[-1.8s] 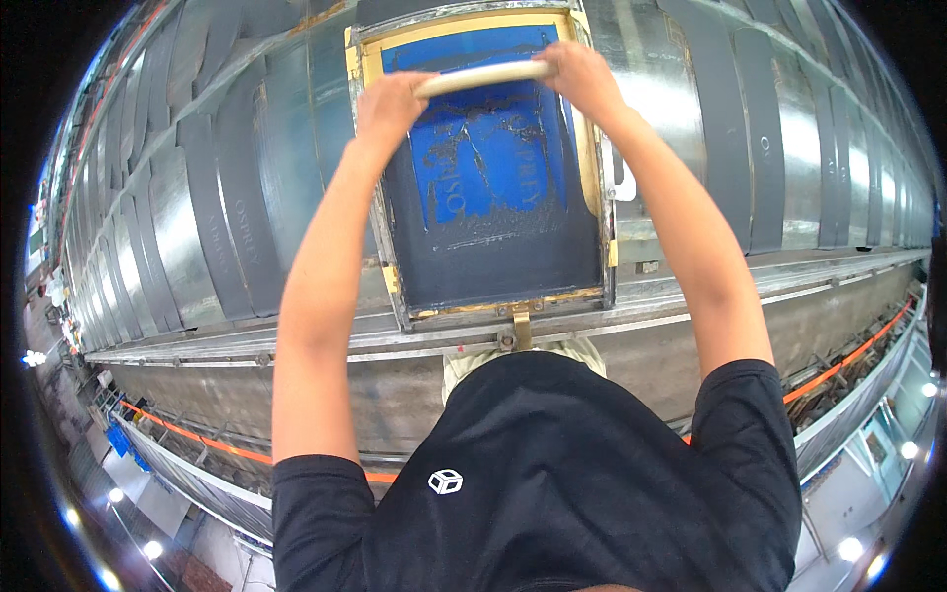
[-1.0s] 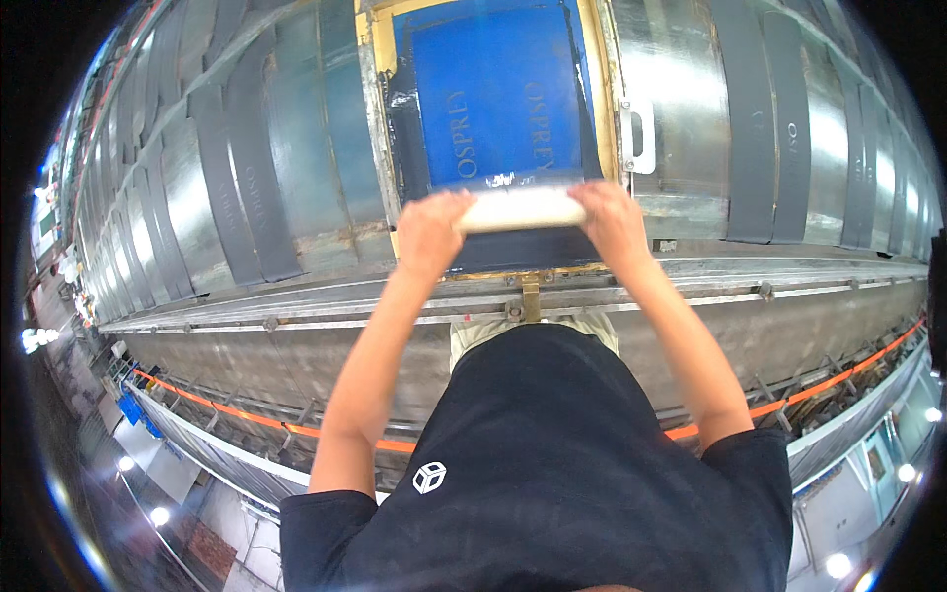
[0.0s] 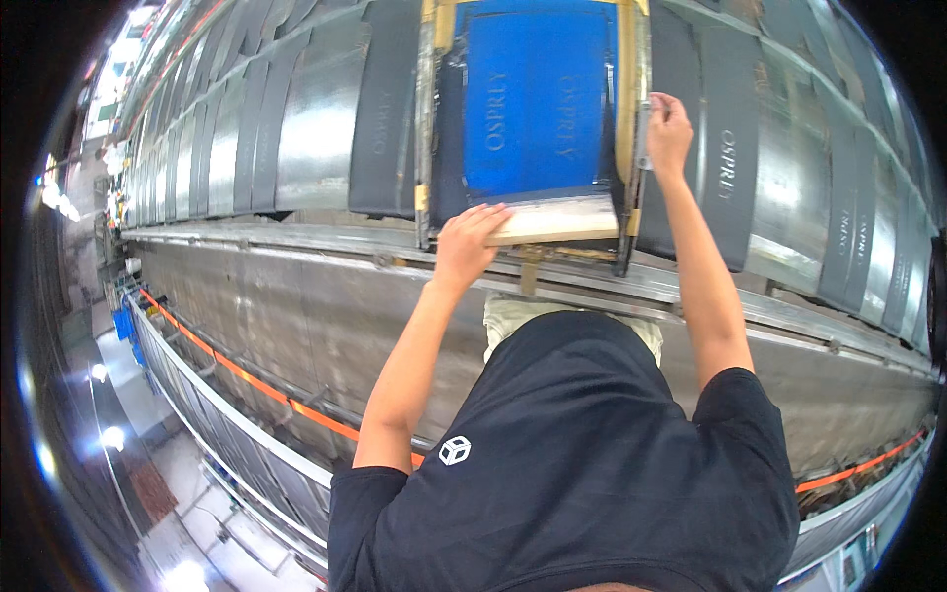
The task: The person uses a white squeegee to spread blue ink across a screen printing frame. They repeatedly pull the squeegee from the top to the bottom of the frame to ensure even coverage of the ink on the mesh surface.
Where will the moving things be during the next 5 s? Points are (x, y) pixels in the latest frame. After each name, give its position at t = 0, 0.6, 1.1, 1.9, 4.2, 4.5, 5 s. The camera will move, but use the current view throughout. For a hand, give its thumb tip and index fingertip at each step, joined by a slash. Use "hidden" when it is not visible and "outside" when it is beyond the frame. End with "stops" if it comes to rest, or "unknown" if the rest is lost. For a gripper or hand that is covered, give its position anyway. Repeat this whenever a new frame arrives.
white wooden squeegee: (550, 221) (412, 213) (412, 225) (437, 75) (436, 39) (436, 51) (409, 211)
screen printing frame with blue mesh: (536, 115) (416, 116) (409, 131) (405, 123) stops
left hand: (491, 239)/(509, 211) (362, 235)/(374, 211) (366, 234)/(380, 214) (393, 83)/(408, 69) (393, 56)/(404, 40) (390, 61)/(401, 47) (369, 215)/(381, 201)
right hand: (656, 97)/(655, 97) (509, 93)/(512, 93) (524, 91)/(527, 91) (479, 84)/(477, 69) (471, 41)/(480, 31) (475, 52)/(476, 39) (449, 230)/(443, 202)

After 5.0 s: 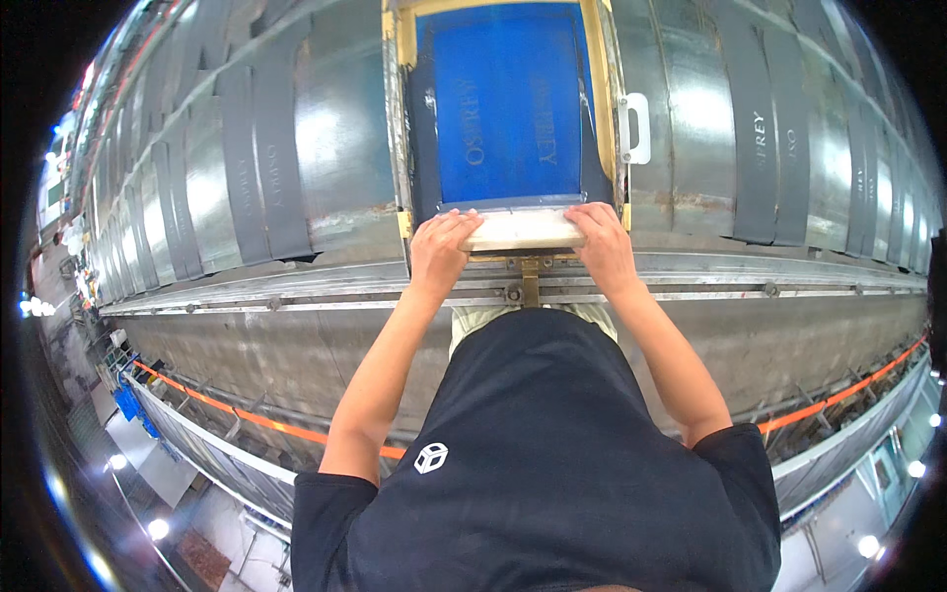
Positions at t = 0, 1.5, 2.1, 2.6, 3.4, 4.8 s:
white wooden squeegee: (521, 228) (279, 258) (272, 196) (263, 107) (264, 213) (263, 185)
screen printing frame with blue mesh: (507, 121) (268, 177) (278, 171) (254, 182) stops
left hand: (463, 238)/(478, 219) (251, 279)/(252, 260) (246, 213)/(249, 197) (239, 126)/(243, 115) (243, 223)/(245, 211) (241, 199)/(242, 187)
right hand: (573, 244)/(568, 215) (319, 127)/(324, 121) (329, 128)/(338, 121) (288, 102)/(290, 88) (295, 204)/(283, 193) (297, 176)/(284, 164)

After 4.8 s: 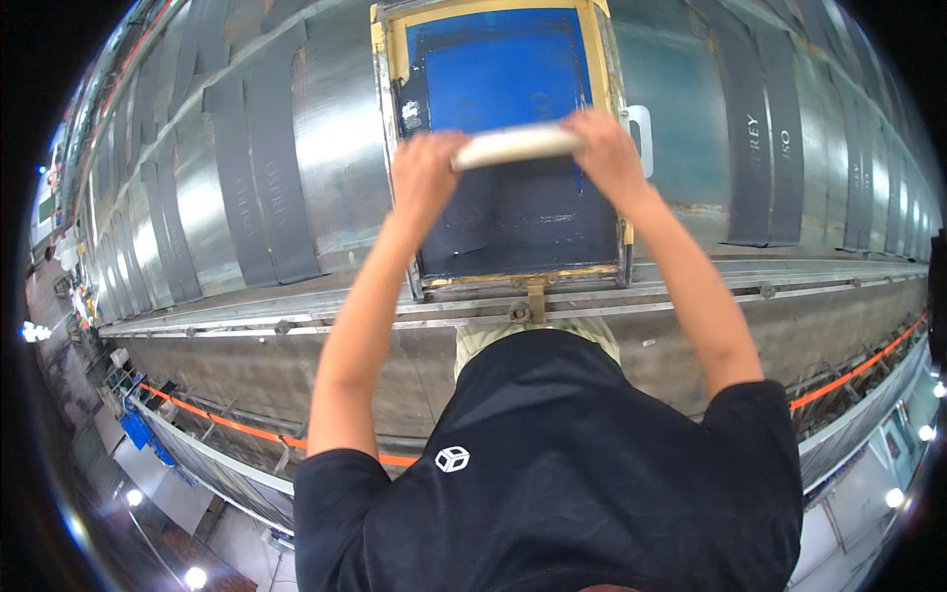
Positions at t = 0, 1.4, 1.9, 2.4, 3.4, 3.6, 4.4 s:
white wooden squeegee: (513, 147) (525, 243) (527, 252) (328, 271) (289, 292) (283, 299) (301, 293)
screen printing frame with blue mesh: (506, 141) (506, 141) (502, 146) (293, 176) (293, 165) (291, 169) (297, 174)
left hand: (454, 160)/(467, 140) (469, 251)/(482, 234) (468, 274)/(481, 246) (286, 300)/(291, 274) (267, 301)/(270, 280) (262, 305)/(266, 283) (276, 317)/(278, 283)
right hand: (581, 148)/(567, 127) (575, 249)/(570, 223) (637, 79)/(634, 74) (362, 135)/(366, 128) (338, 165)/(340, 152) (333, 167)/(337, 152) (346, 165)/(345, 149)

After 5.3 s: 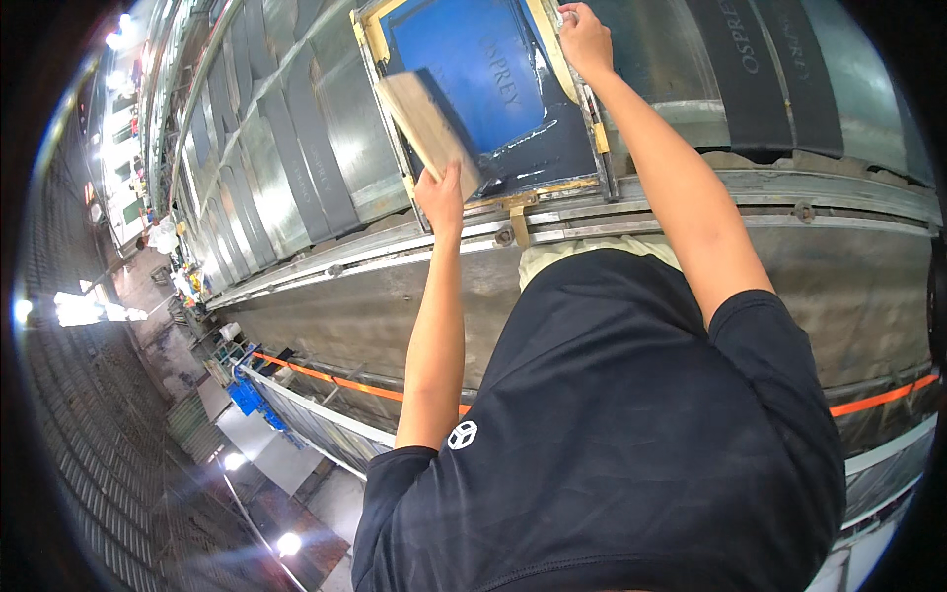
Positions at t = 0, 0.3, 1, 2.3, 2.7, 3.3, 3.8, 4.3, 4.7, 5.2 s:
white wooden squeegee: (429, 130) (432, 120) (516, 186) (507, 88) (509, 158) (464, 9) (508, 164) outside (470, 14) (513, 165)
left hand: (455, 160)/(447, 160) (449, 166)/(437, 156) (467, 222)/(475, 193) (462, 111)/(471, 96) (465, 182)/(473, 161) (421, 36)/(426, 20) (463, 185)/(468, 164) (416, 24)/(420, 7) (426, 40)/(431, 27) (467, 185)/(474, 170)
right hand: (567, 11)/(562, 10) (573, 4)/(569, 1) (584, 12)/(581, 8) (566, 83)/(542, 64) (568, 156)/(549, 135) outside (567, 161)/(550, 139) outside (520, 4)/outside (560, 153)/(562, 113)

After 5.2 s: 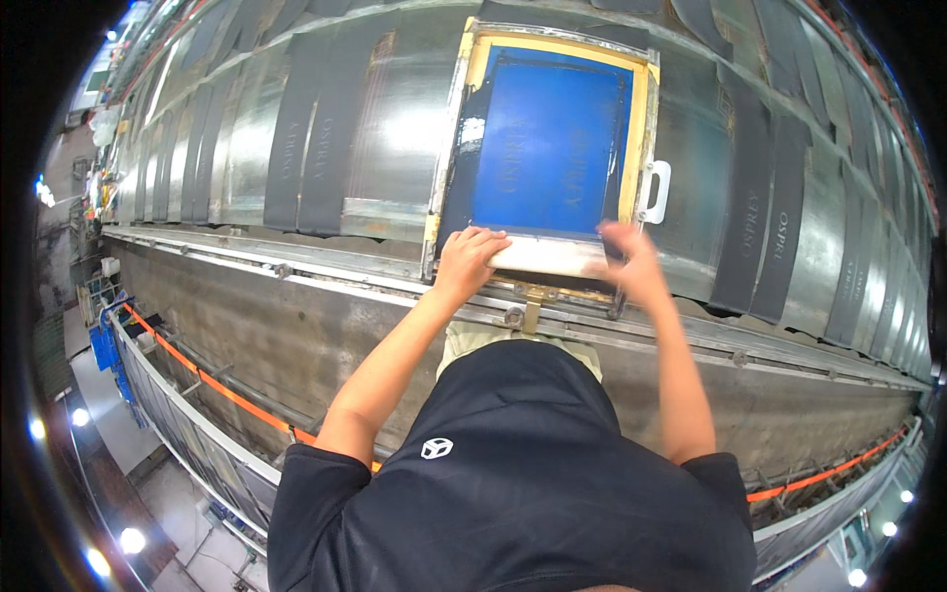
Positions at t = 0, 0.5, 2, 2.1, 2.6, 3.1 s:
white wooden squeegee: (543, 256) (532, 256) (315, 206) (319, 172) (335, 77) (307, 213)
screen printing frame with blue mesh: (547, 163) (533, 153) (329, 147) (338, 144) (327, 142) (327, 142)
left hand: (490, 252)/(505, 243) (477, 265)/(493, 245) (284, 214)/(291, 196) (287, 183)/(295, 165) (305, 89)/(313, 75) (276, 214)/(289, 201)
right hand: (591, 266)/(604, 232) (661, 139)/(662, 134) (407, 117)/(414, 111) (405, 120)/(417, 113) (362, 76)/(365, 67) (335, 220)/(330, 203)

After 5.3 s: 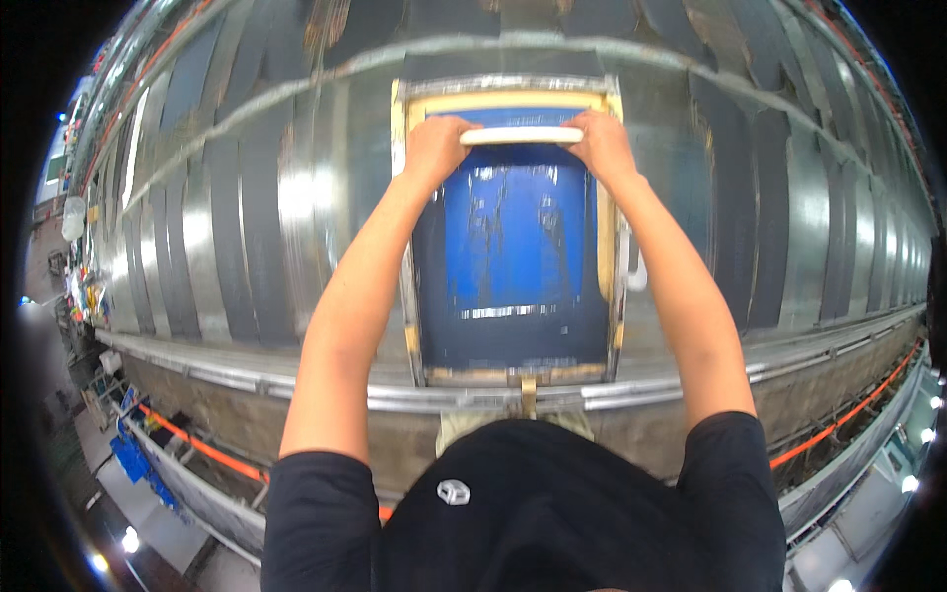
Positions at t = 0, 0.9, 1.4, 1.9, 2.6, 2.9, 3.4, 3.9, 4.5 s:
white wooden squeegee: (519, 136) (531, 332) (355, 336) (273, 339) (275, 330) (254, 235) (265, 242) (263, 309) (263, 192)
screen printing frame with blue mesh: (513, 229) (514, 229) (326, 256) (253, 282) (256, 265) stops
left hand: (470, 143)/(481, 129) (486, 339)/(500, 320) (324, 353)/(326, 332) (250, 350)/(252, 333) (250, 338)/(252, 325) (230, 250)/(233, 235) (239, 249)/(245, 239) (239, 312)/(242, 302) (235, 203)/(242, 193)
right hand: (566, 143)/(564, 131) (632, 185)/(632, 177) (433, 190)/(438, 179) (317, 219)/(322, 213) (328, 218)/(334, 209) (313, 235)/(319, 215) (299, 242)/(287, 225) (298, 317)/(281, 298) (293, 187)/(288, 174)

